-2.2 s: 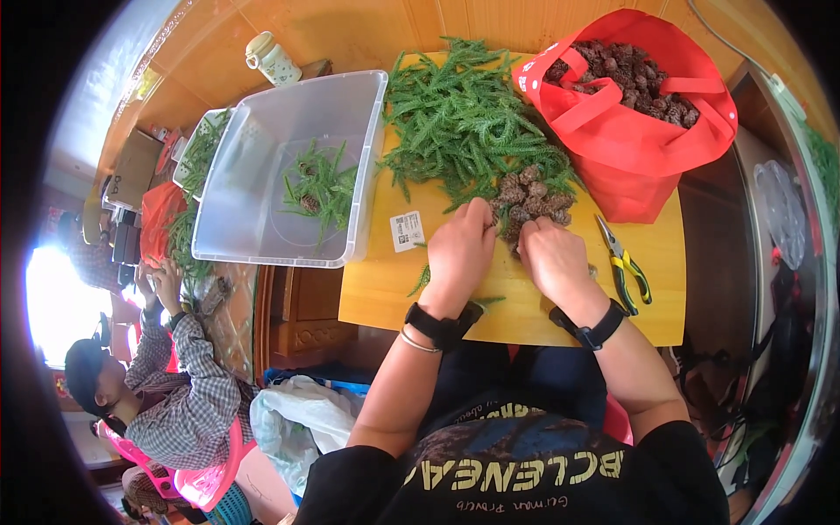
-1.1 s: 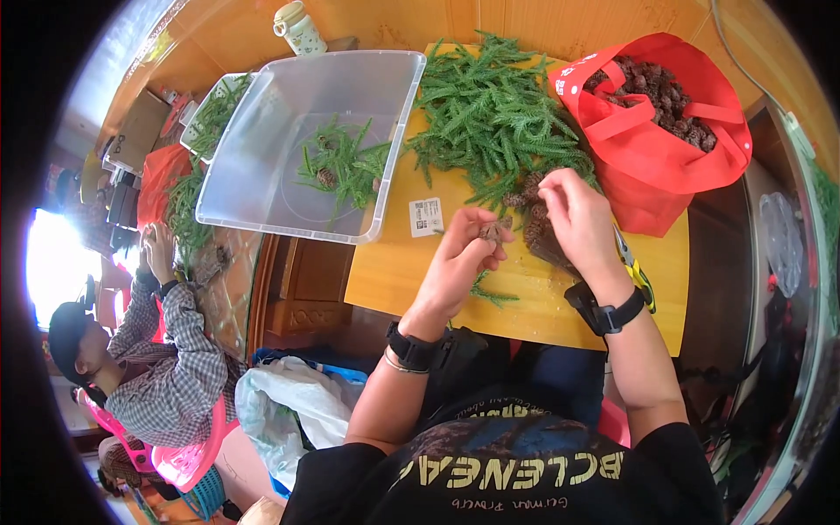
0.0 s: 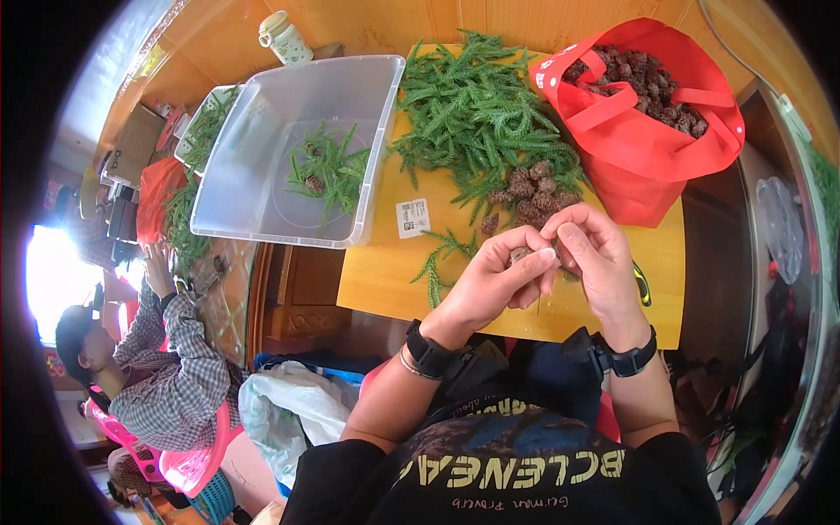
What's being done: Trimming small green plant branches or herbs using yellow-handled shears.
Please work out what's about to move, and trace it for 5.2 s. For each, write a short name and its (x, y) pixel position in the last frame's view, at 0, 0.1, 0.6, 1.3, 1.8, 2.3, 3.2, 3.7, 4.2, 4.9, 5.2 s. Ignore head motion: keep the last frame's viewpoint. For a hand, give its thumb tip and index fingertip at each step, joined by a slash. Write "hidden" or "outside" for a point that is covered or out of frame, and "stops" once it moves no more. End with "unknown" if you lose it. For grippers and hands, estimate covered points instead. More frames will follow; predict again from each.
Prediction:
small brown pine cone: (521, 259) (521, 260) (522, 270) (525, 273) (522, 267) (516, 247) (542, 261) (548, 267) (536, 259) (533, 270) (532, 278)
thin brown wire: (543, 276) (542, 279) (543, 274) (559, 267) (564, 261) (575, 270) (556, 270) (561, 267) (558, 270) stops
left hand: (546, 251)/(550, 258) (548, 254)/(551, 262) (551, 271)/(550, 283) (559, 274)/(550, 281) (551, 269)/(546, 265) (523, 252)/(543, 221) (544, 288)/(538, 239) (545, 281)/(552, 247) (525, 252)/(535, 241) (520, 254)/(534, 250) (521, 263)/(539, 259)
right hand: (563, 223)/(552, 228) (565, 223)/(556, 232) (575, 235)/(559, 236) (571, 249)/(569, 241) (578, 244)/(572, 239) (576, 268)/(564, 240) (565, 277)/(575, 266) (565, 278)/(583, 267) (565, 280)/(576, 273) (564, 283)/(571, 275) (568, 276)/(576, 270)

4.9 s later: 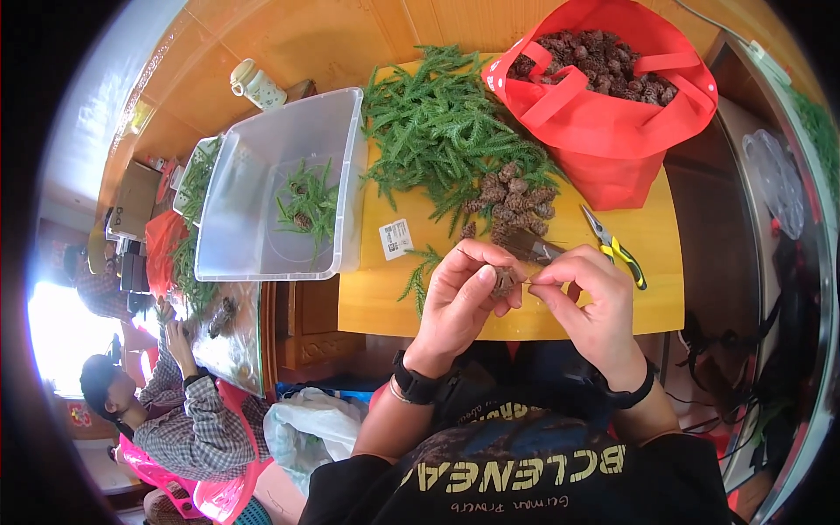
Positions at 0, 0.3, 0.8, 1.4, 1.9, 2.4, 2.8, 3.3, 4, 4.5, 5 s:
small brown pine cone: (501, 281) (500, 289) (501, 283) (501, 287) (496, 298) (496, 307) (493, 293) (501, 296) (513, 300) (517, 293) (510, 288)
thin brown wire: (525, 281) (527, 281) (519, 278) (517, 279) (515, 286) (523, 292) (528, 296) (535, 302) (534, 309) (534, 307) (525, 308)
left hand: (485, 267)/(500, 260) (487, 276)/(505, 269) (485, 280)/(500, 262) (480, 289)/(497, 267) (476, 278)/(502, 280) (491, 284)/(506, 287) (511, 296)/(511, 284) (502, 288)/(510, 285) (507, 290)/(508, 287) (506, 287)/(506, 278) (496, 278)/(495, 276)
right hand: (539, 288)/(544, 279) (542, 281)/(546, 274) (539, 275)/(542, 270) (535, 281)/(539, 275) (534, 288)/(536, 282) (539, 290)/(493, 272) (540, 292)/(521, 262) (534, 268)/(517, 247) (535, 263)/(534, 261) (540, 261)/(536, 258) (536, 300)/(521, 251)

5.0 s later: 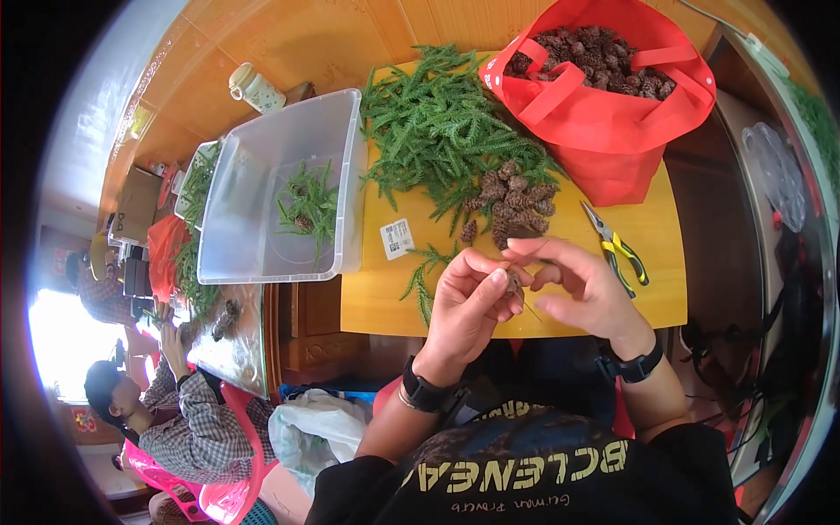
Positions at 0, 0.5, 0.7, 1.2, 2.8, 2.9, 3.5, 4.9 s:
small brown pine cone: (512, 282) (516, 277) (516, 279) (526, 283) (515, 282) (515, 282) (512, 277) (486, 273)
thin brown wire: (528, 302) (530, 273) (532, 278) (532, 273) (523, 271) (523, 271) (520, 268) (494, 257)
yellow and black handled pliers: (613, 245) (613, 245) (613, 245) (613, 245) (613, 245) (613, 245) (613, 245) (571, 286)
left hand: (498, 273)/(497, 271) (498, 270)/(499, 264) (500, 270)/(500, 269) (513, 287)/(509, 280) (508, 288)/(500, 278) (507, 288)/(499, 279) (507, 283)/(499, 274) (467, 267)/(466, 258)
right hand: (538, 294)/(522, 245) (517, 303)/(524, 259) (542, 285)/(546, 270) (539, 282)/(543, 270) (526, 289)/(541, 275) (527, 288)/(541, 274) (526, 281)/(549, 281) (592, 324)/(600, 305)

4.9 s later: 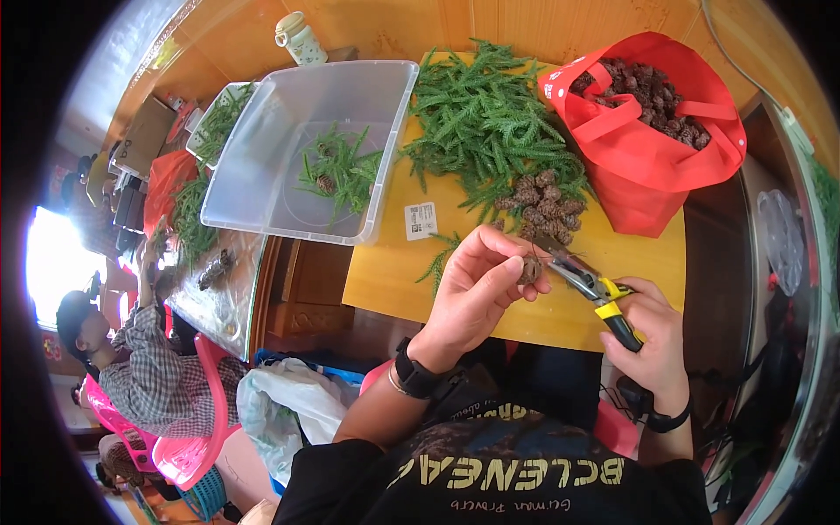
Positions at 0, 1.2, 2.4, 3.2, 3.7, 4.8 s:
small brown pine cone: (529, 270) (537, 262) (537, 268) (521, 253) (552, 300) (538, 316)
thin brown wire: (539, 256) (540, 250) (545, 249) (539, 249) (565, 287) (552, 293)
yellow and black handled pliers: (600, 298) (593, 297) (592, 309) (633, 281) stops
green pine sprig: (441, 256) (441, 256) (441, 256) (441, 256) (441, 256) (515, 276)
left hand: (511, 260)/(512, 251) (524, 271)/(525, 261) (530, 280)/(529, 277) (515, 266)/(519, 228) (552, 312)/(548, 286) (504, 283)/(492, 268)
right hand: (607, 339)/(617, 321) (605, 329)/(621, 327) (602, 346)/(605, 343) (631, 314)/(643, 305) (560, 307)/(546, 280) (545, 318)/(526, 302)

